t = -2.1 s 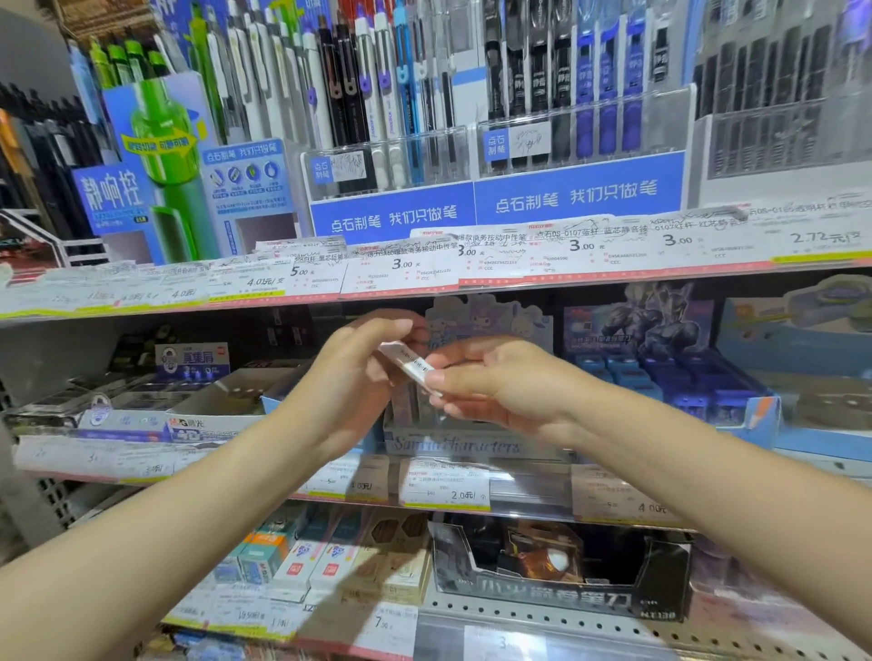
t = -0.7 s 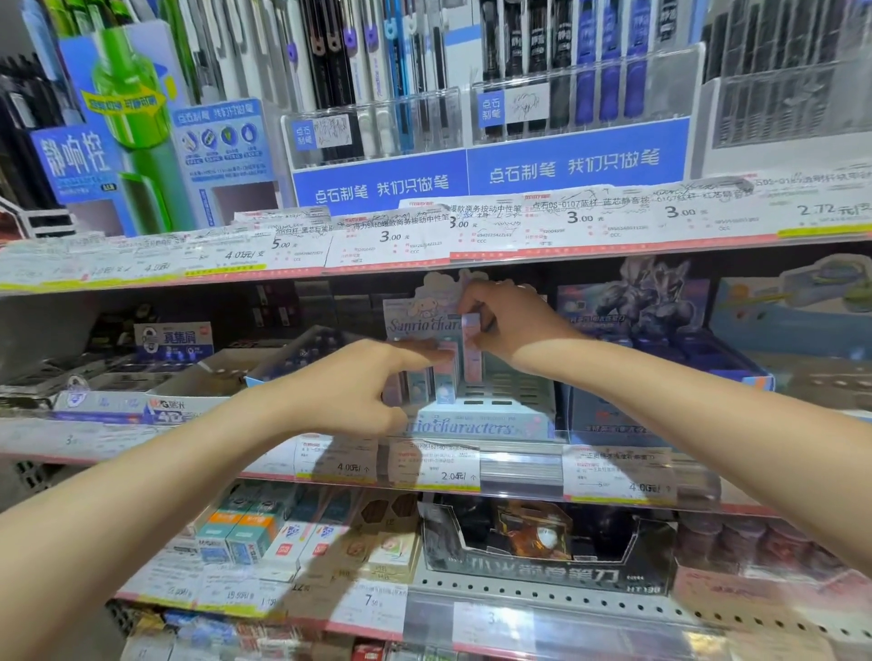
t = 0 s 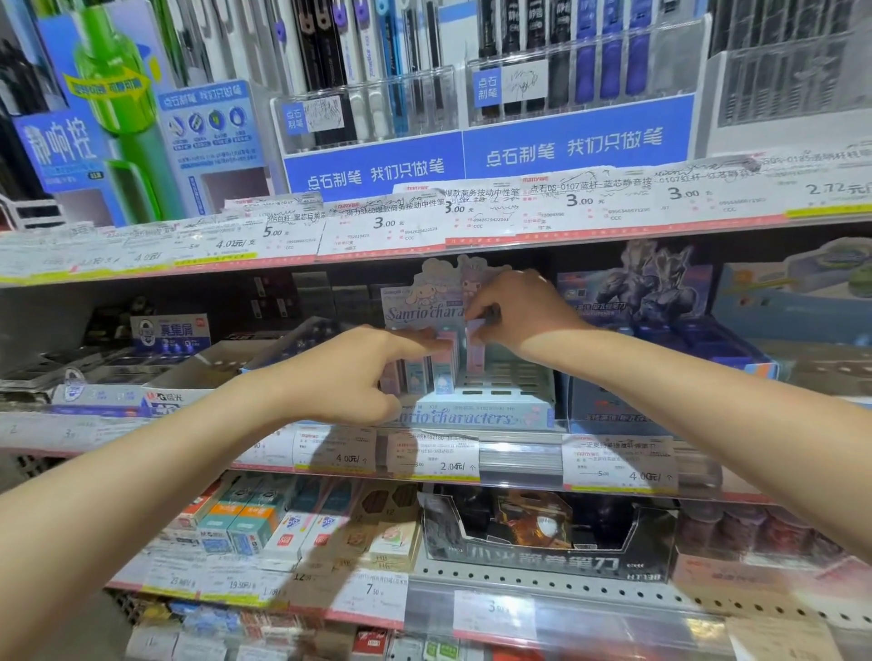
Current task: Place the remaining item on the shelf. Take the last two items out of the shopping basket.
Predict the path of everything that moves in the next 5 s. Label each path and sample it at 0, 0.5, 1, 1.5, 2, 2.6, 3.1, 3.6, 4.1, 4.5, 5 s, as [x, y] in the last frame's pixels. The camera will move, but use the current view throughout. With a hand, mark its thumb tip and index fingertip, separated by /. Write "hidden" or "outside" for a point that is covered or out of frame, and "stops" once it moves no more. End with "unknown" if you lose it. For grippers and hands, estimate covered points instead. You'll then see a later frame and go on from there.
left hand: [390, 402]/[442, 353] [397, 403]/[449, 352] [398, 401]/[464, 351] [394, 394]/[469, 344] [393, 385]/[465, 343] [433, 378]/[431, 377] outside outside outside outside outside
right hand: [472, 333]/[460, 318] [482, 316]/[472, 323] [482, 324]/[470, 325] [494, 313]/[471, 315] [496, 314]/[464, 325] [466, 355]/[457, 352] outside outside outside outside outside

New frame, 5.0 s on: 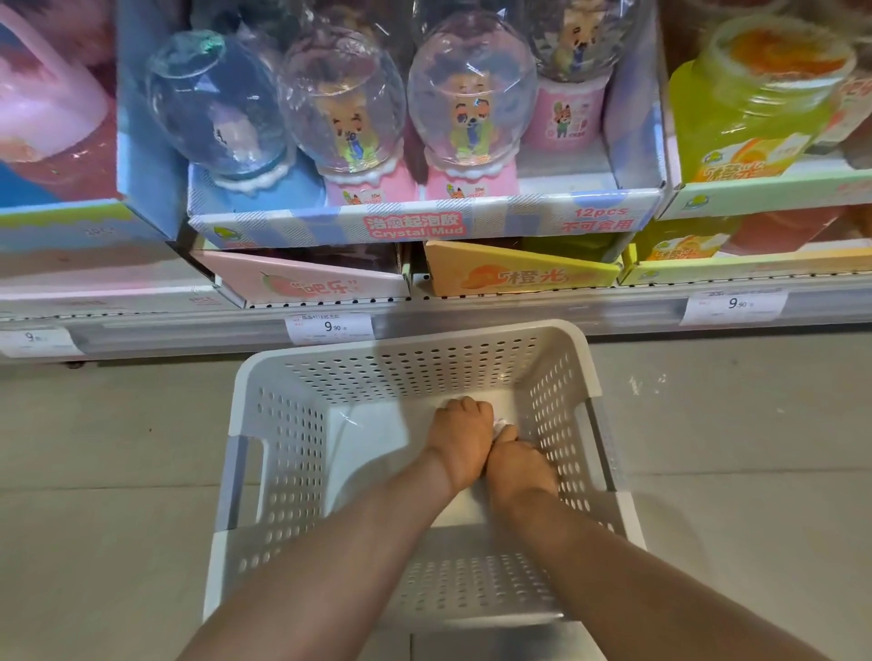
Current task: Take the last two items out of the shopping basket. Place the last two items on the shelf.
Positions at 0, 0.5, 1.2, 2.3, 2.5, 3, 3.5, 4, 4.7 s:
left hand: [490, 419]/[473, 404] [439, 435]/[446, 416] unknown

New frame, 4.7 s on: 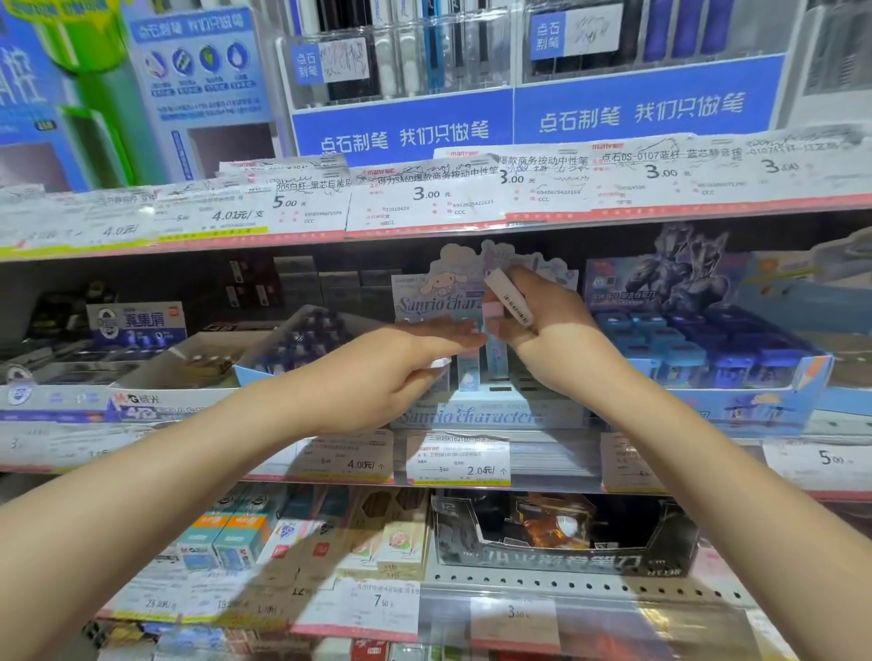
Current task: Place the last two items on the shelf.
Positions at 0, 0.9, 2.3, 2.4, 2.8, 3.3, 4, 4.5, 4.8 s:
slim lilac eraser with blue end: [439, 363] [440, 359] [430, 362] [432, 361] [437, 346] [493, 273] [507, 345] [499, 351] [498, 351]
slim blue eraser with pink end: [510, 297] [520, 305] [562, 303] [557, 315] [513, 375] [599, 272] [520, 295] [507, 309] [516, 296]
left hand: [439, 361]/[495, 333] [447, 361]/[490, 337] [425, 303]/[446, 335] [428, 301]/[437, 323] [416, 284]/[434, 306] [448, 264]/[490, 286] [448, 399]/[475, 330] stops
right hand: [490, 314]/[484, 289] [533, 326]/[527, 331] [510, 329]/[492, 323] [497, 338]/[492, 337] [444, 395]/[448, 360] [549, 263]/[537, 263] [509, 297]/[524, 315] [500, 311]/[500, 315] [498, 314]/[495, 317]

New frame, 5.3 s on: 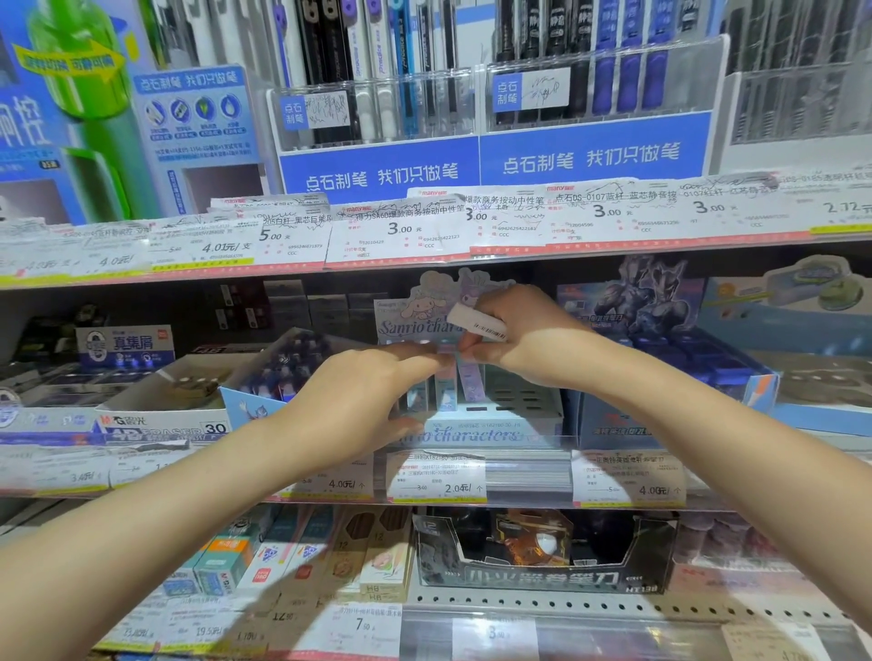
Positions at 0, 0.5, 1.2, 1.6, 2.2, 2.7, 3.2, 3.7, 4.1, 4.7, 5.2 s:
slim blue eraser with pink end: [478, 323] [482, 332] [471, 387] [470, 337] [479, 371] [479, 378] [476, 382] stops
slim lilac eraser with blue end: hidden hidden hidden [524, 311] [512, 330] [503, 343] [495, 357] [517, 339] [469, 343] [470, 345] [504, 363]
left hand: [429, 419]/[452, 352] [430, 416]/[451, 349] [465, 382]/[469, 380] [449, 360]/[451, 354] [449, 458]/[440, 373] [448, 451]/[439, 379] [448, 449]/[466, 358] [480, 359]/[464, 362] [455, 311]/[486, 342] [473, 366]/[472, 361] [447, 429]/[475, 351]
right hand: [463, 343]/[461, 349] [468, 349]/[470, 356] [470, 400]/[481, 367] [473, 327]/[471, 328] [471, 363]/[475, 336] [470, 378]/[463, 347] [455, 384]/[471, 381] [481, 305]/[485, 309] [464, 350]/[445, 336] [467, 326]/[463, 280] [493, 355]/[492, 327]

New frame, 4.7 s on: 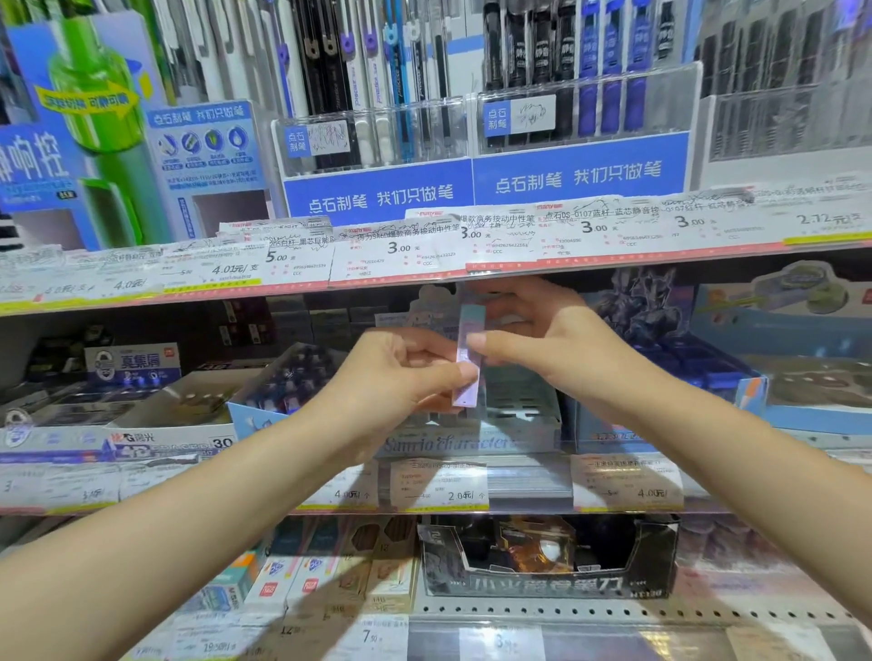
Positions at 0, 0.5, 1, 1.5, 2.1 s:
slim lilac eraser with blue end: [469, 356] [502, 372] [509, 383] [502, 387] [502, 395]
left hand: [472, 376]/[471, 371] [448, 437]/[474, 361] [441, 440]/[478, 365] [440, 436]/[490, 370] [438, 408]/[464, 359]
right hand: [465, 338]/[460, 294] [491, 365]/[489, 337] [497, 380]/[504, 351] [499, 379]/[486, 357] [485, 373]/[473, 351]

